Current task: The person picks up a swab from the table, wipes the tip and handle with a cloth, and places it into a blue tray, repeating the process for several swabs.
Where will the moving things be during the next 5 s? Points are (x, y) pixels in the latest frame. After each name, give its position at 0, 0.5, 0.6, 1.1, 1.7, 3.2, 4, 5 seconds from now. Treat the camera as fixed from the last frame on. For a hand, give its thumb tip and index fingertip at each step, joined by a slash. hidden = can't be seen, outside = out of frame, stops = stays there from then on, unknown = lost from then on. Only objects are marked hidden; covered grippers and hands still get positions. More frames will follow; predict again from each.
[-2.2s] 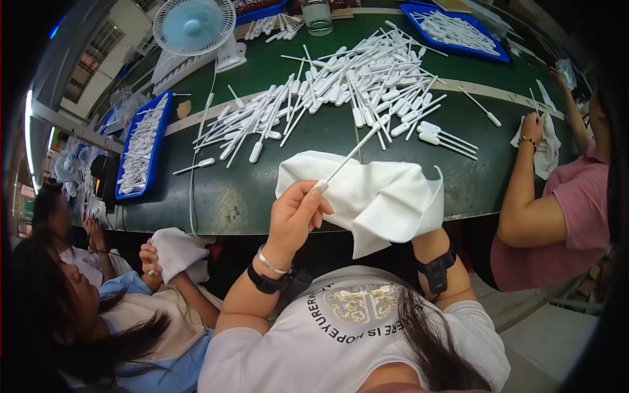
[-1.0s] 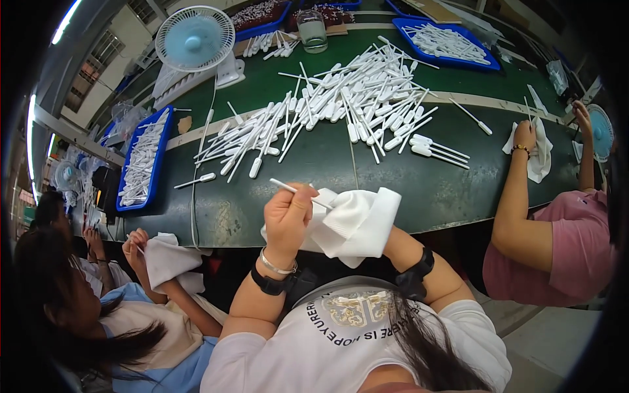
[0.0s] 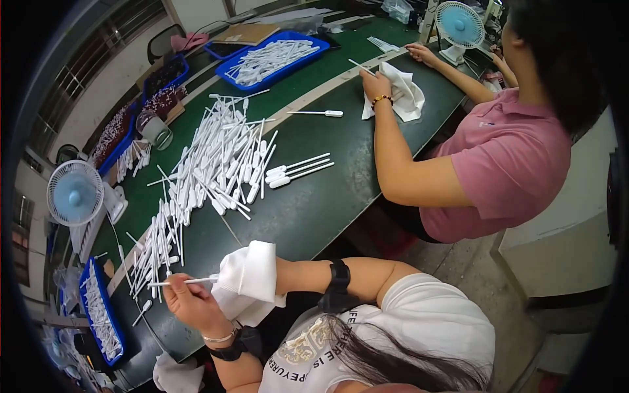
white wiping cloth: (246, 282) (250, 277) (251, 275) (250, 277) (241, 273) (260, 268) (252, 274) (252, 269)
white plastic swab: (193, 281) (204, 276) (198, 278) (189, 275) (228, 241) hidden hidden hidden
left hand: (172, 275)/(185, 280) (196, 270)/(207, 274) (186, 271)/(196, 274) (202, 271)/(209, 269) (246, 276)/(242, 263) (102, 280)/(101, 285) (186, 225)/(183, 225) (189, 287)/(183, 286)
right hand: (238, 283)/(238, 280) (240, 288)/(239, 282) (242, 291)/(237, 284) (240, 284)/(242, 277) (234, 271)/(229, 264) (267, 257)/(264, 238) (258, 275)/(248, 257) (253, 272)/(246, 258)

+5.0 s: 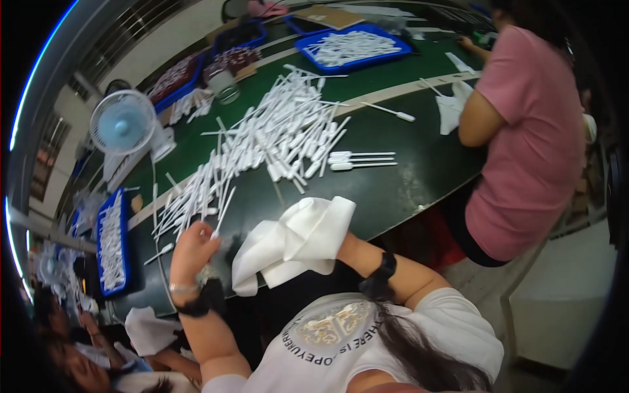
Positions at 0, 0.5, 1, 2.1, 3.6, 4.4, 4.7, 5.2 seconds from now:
white wiping cloth: (293, 241) (288, 234) (306, 232) (300, 233) (317, 218) (295, 224) (293, 216) (311, 215)
white plastic swab: (223, 213) (244, 224) (276, 235) (304, 214) (292, 231) (255, 194) (245, 195) (238, 198)
left hand: (219, 240)/(213, 237) (263, 253)/(261, 244) (275, 238)/(271, 235) (304, 248)/(299, 241) (276, 265)/(286, 262) (259, 196)/(270, 200) (239, 189)/(252, 190) (226, 193)/(236, 195)
right hand: (294, 243)/(291, 228) (313, 226)/(296, 213) (321, 213)/(299, 210) (310, 234)/(299, 220) (339, 208)/(329, 189) (267, 237)/(261, 216) (264, 224)/(262, 208) (298, 210)/(302, 189)

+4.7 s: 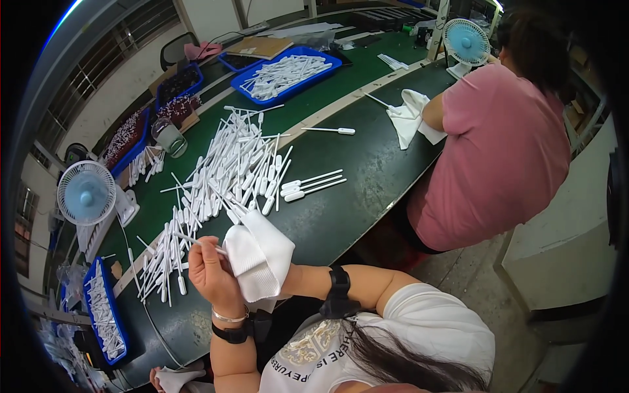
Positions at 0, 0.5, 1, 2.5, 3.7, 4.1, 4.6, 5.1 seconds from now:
white wiping cloth: (258, 255) (275, 250) (257, 271) (278, 263) (285, 248) (281, 258) (275, 287) (276, 278)
white plastic swab: (210, 247) (205, 251) (211, 257) (251, 120) (260, 88) hidden hidden hidden
left hand: (204, 243)/(215, 241) (194, 249)/(203, 248) (206, 251)/(214, 256) (253, 140)/(254, 131) (259, 94)/(263, 91) (291, 138)/(293, 140) (248, 211)/(250, 209) (224, 198)/(228, 189)
right hand: (234, 269)/(228, 255) (263, 248)/(260, 228) (245, 278)/(235, 254) (279, 263)/(268, 248) (283, 269)/(269, 254) (276, 262)/(264, 250) (290, 296)/(268, 284) (281, 279)/(265, 269)

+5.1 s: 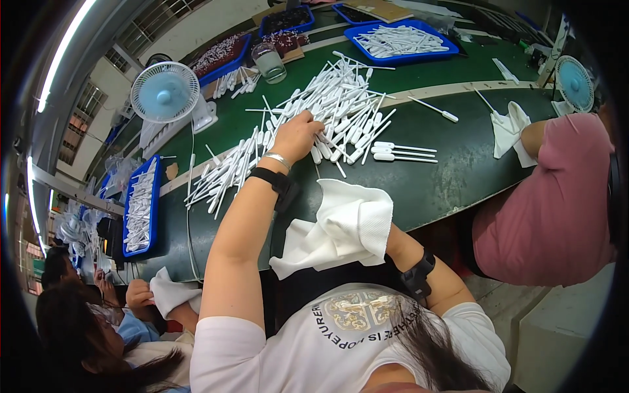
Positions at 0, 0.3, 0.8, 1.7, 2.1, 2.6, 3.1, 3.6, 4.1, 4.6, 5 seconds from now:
white wiping cloth: (339, 228) (346, 224) (355, 217) (361, 193) (342, 202) (326, 200) (328, 201) (335, 205) (333, 197) (336, 201) (329, 219)
white plastic swab: hidden (317, 116) (345, 173) (327, 191) (298, 174) (296, 195) (299, 201) (340, 197) (335, 221) (333, 221) (340, 206)
left hand: (314, 133)/(321, 127) (310, 136)/(310, 131) (334, 177)/(327, 176) (318, 214)/(335, 212) (292, 196)/(303, 194) (300, 220)/(310, 220) (301, 222)/(309, 227) (331, 229)/(331, 225) (325, 239)/(325, 232) (316, 232)/(326, 244) (316, 230)/(327, 242)
right hand: (343, 231)/(333, 214) (353, 211)/(343, 194) (393, 182)/(366, 172) (385, 173)/(368, 161) (368, 200)/(356, 176) (348, 204)/(341, 175) (349, 208)/(340, 180) (349, 220)/(337, 197) (355, 202)/(356, 182) (341, 209)/(338, 184) (325, 225)/(320, 203)

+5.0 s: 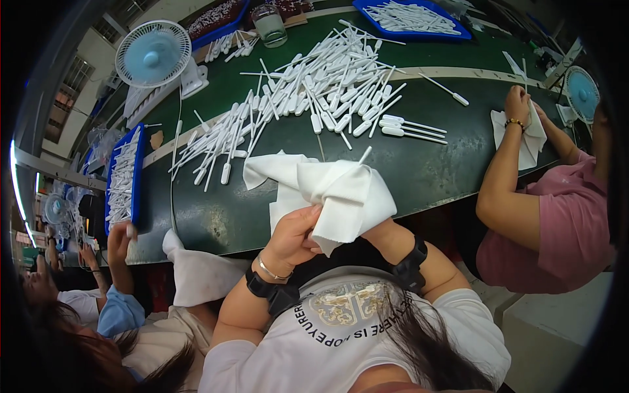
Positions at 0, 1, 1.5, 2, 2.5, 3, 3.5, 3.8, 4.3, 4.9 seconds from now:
white wiping cloth: (332, 195) (339, 178) (309, 182) (311, 182) (331, 178) (332, 182) (337, 195) (343, 193) (348, 196) (334, 195)
white plastic swab: (344, 181) (300, 188) (294, 169) (287, 148) (272, 150) (311, 169) (319, 89) (381, 28) (373, 15) hidden
left hand: (315, 206)/(328, 220) (298, 178)/(306, 184) (259, 143)/(268, 142) (291, 150)/(301, 157) (255, 135)/(269, 144) (330, 171)/(326, 168) (324, 103)/(325, 104) (381, 47)/(382, 42) (369, 23)/(365, 13) (318, 131)/(308, 122)
right hand: (328, 201)/(322, 176) (316, 181)/(320, 156) (287, 188)/(295, 181) (300, 179)/(298, 155) (326, 170)/(330, 145) (332, 175)/(332, 165) (344, 189)/(339, 168) (340, 203)/(337, 181) (338, 207)/(334, 185) (342, 201)/(341, 178)

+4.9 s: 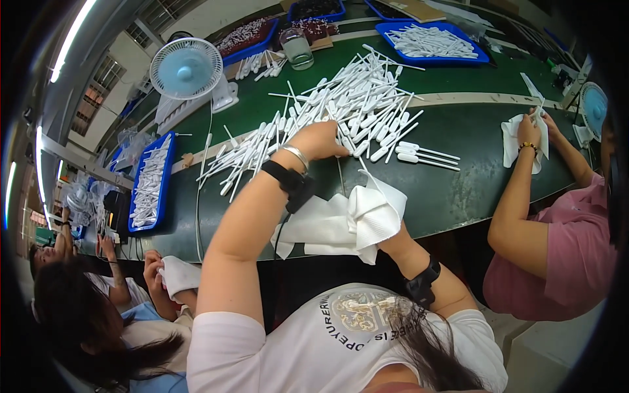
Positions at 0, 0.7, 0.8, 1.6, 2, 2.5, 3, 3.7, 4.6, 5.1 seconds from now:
white wiping cloth: (349, 216) (355, 216) (357, 215) (358, 211) (351, 202) (341, 211) (350, 208) (341, 212) (359, 208) (358, 209)
white plastic swab: hidden (332, 159) (333, 160) (338, 210) (329, 181) (340, 210) (331, 194) (363, 198) (350, 232) (341, 217)
left hand: (339, 154)/(330, 146) (326, 169)/(315, 163) (332, 163)/(322, 159) (340, 242)/(341, 231) (339, 206)/(335, 195) (345, 232)/(344, 218) (332, 228)/(333, 229) (349, 235)/(346, 226) (330, 242)/(342, 252) (320, 236)/(333, 250)
right hand: (356, 222)/(356, 201) (365, 211)/(363, 189) (366, 210)/(364, 188) (377, 195)/(371, 174) (388, 193)/(373, 171) (344, 219)/(358, 176) (360, 209)/(369, 179) (354, 227)/(351, 200) (381, 204)/(384, 178) (379, 209)/(381, 177)

